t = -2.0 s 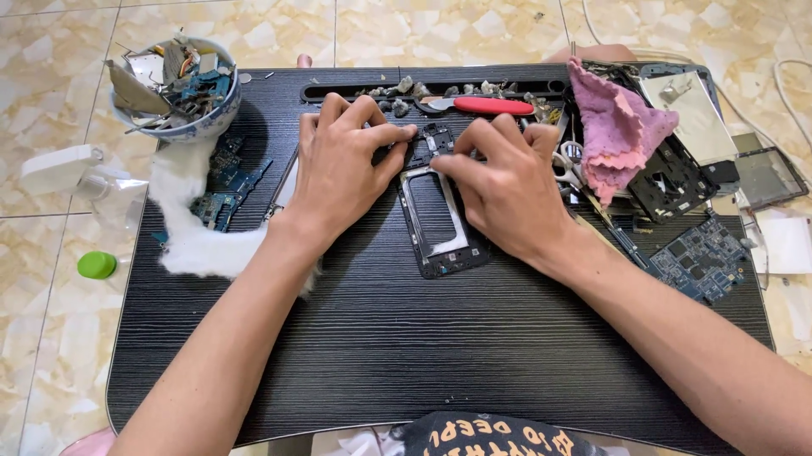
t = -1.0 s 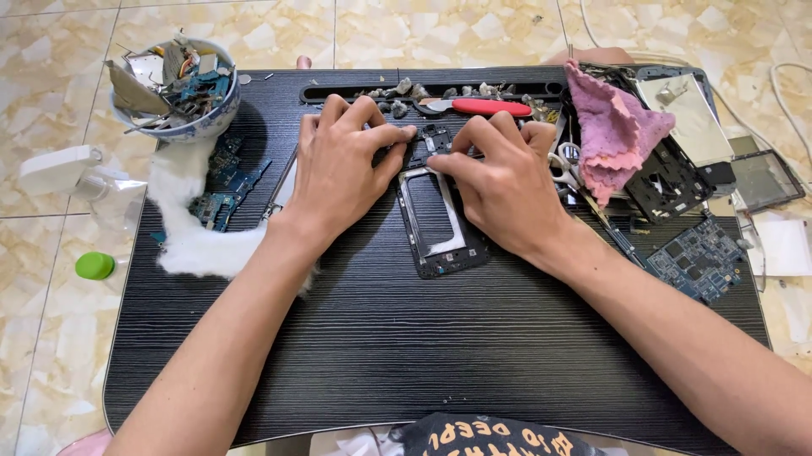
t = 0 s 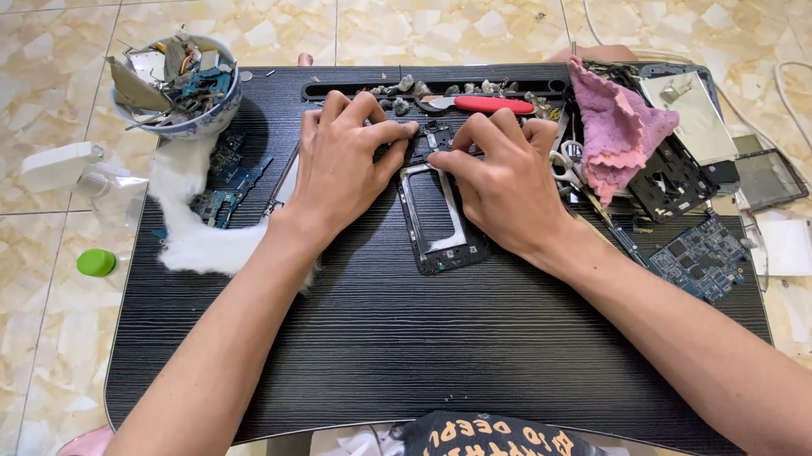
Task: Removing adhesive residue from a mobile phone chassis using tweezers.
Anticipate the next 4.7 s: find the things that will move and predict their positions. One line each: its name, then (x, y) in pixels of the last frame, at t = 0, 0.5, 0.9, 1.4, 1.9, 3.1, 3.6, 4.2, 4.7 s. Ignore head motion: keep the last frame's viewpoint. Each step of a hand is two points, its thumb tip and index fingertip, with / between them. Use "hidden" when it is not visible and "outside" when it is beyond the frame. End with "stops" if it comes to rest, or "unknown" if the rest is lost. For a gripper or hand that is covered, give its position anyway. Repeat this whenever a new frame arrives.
black phone chassis frame: (438, 198) (437, 198) (437, 199) (437, 199) (438, 199) (436, 199) (438, 196) (447, 228) (450, 210)
left hand: (407, 141)/(411, 130) (406, 142)/(410, 131) (407, 143)/(411, 132) (407, 140)/(410, 130) (407, 140)/(410, 129) (406, 138)/(408, 131) (404, 136)/(409, 128) (388, 224)/(436, 135) (414, 242)/(418, 163)
right hand: (447, 162)/(431, 160) (441, 161)/(428, 162) (443, 164)/(429, 161) (448, 163)/(431, 161) (443, 165)/(429, 163) (446, 164)/(428, 161) (460, 150)/(437, 152) (473, 159)/(460, 148) (493, 145)/(466, 141)

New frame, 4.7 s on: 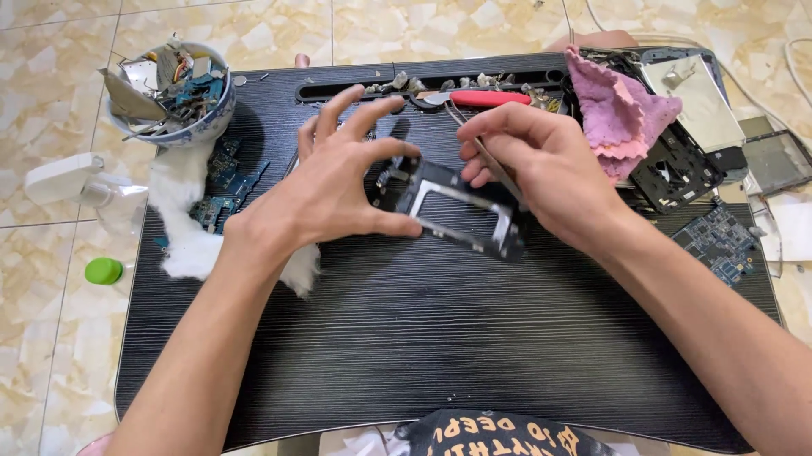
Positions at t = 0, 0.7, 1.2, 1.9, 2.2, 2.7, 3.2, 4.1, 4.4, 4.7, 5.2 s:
black phone chassis frame: (448, 208) (431, 177) stops
metal tweezers: (487, 155) (484, 171) (481, 168) (480, 170) (479, 166) (481, 170) (477, 169) (475, 172) stops
left hand: (413, 242)/(414, 161) (428, 223)/(411, 131) (420, 223)/(410, 134) (420, 221)/(409, 136) (422, 218)/(410, 134) stops
right hand: (488, 141)/(460, 138) (449, 183)/(469, 172) (450, 176)/(455, 174) (447, 176)/(455, 182) (447, 173)/(458, 178) (446, 178)/(460, 186) (445, 174)/(452, 177) (443, 177)/(451, 179) (443, 184)/(452, 188) (442, 188)/(449, 192) (441, 185)/(457, 194)

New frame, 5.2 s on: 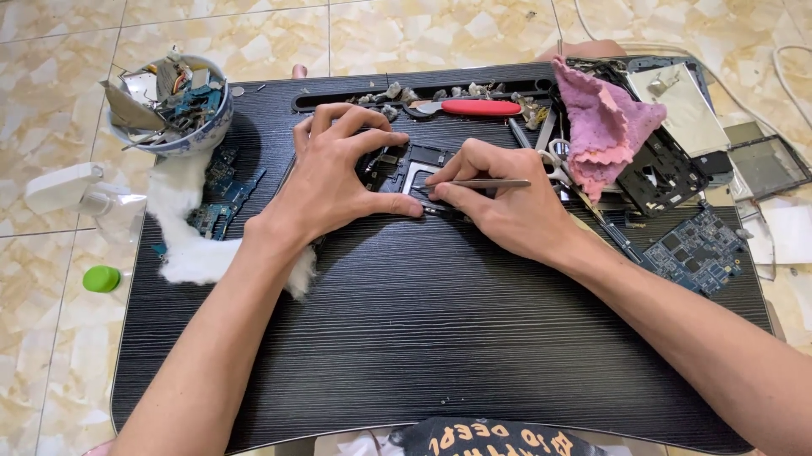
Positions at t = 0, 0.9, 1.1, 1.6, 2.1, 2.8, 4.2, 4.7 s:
right hand: (440, 190)/(455, 199) (444, 182)/(449, 186) (442, 190)/(447, 193) (444, 180)/(445, 181) (444, 181)/(451, 183) (445, 178)/(450, 181) (443, 176)/(455, 183) (443, 182)/(449, 188)

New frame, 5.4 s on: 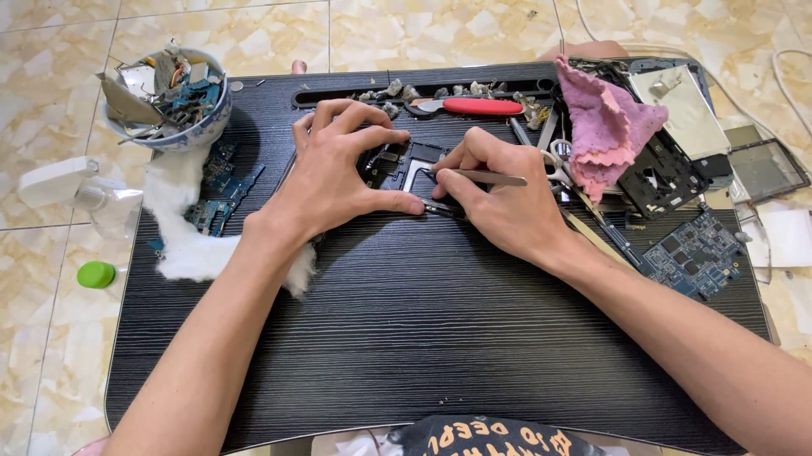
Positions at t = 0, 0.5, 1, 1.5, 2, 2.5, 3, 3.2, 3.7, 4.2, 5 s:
metal tweezers: (473, 175) (473, 177) (477, 184) (470, 188) (490, 175) (476, 179) stops
right hand: (445, 176)/(451, 182) (444, 180)/(443, 181) (444, 189)/(465, 201) (428, 196)/(438, 183) (445, 185)/(439, 173) (436, 188)/(440, 184) (438, 181)/(444, 182) stops

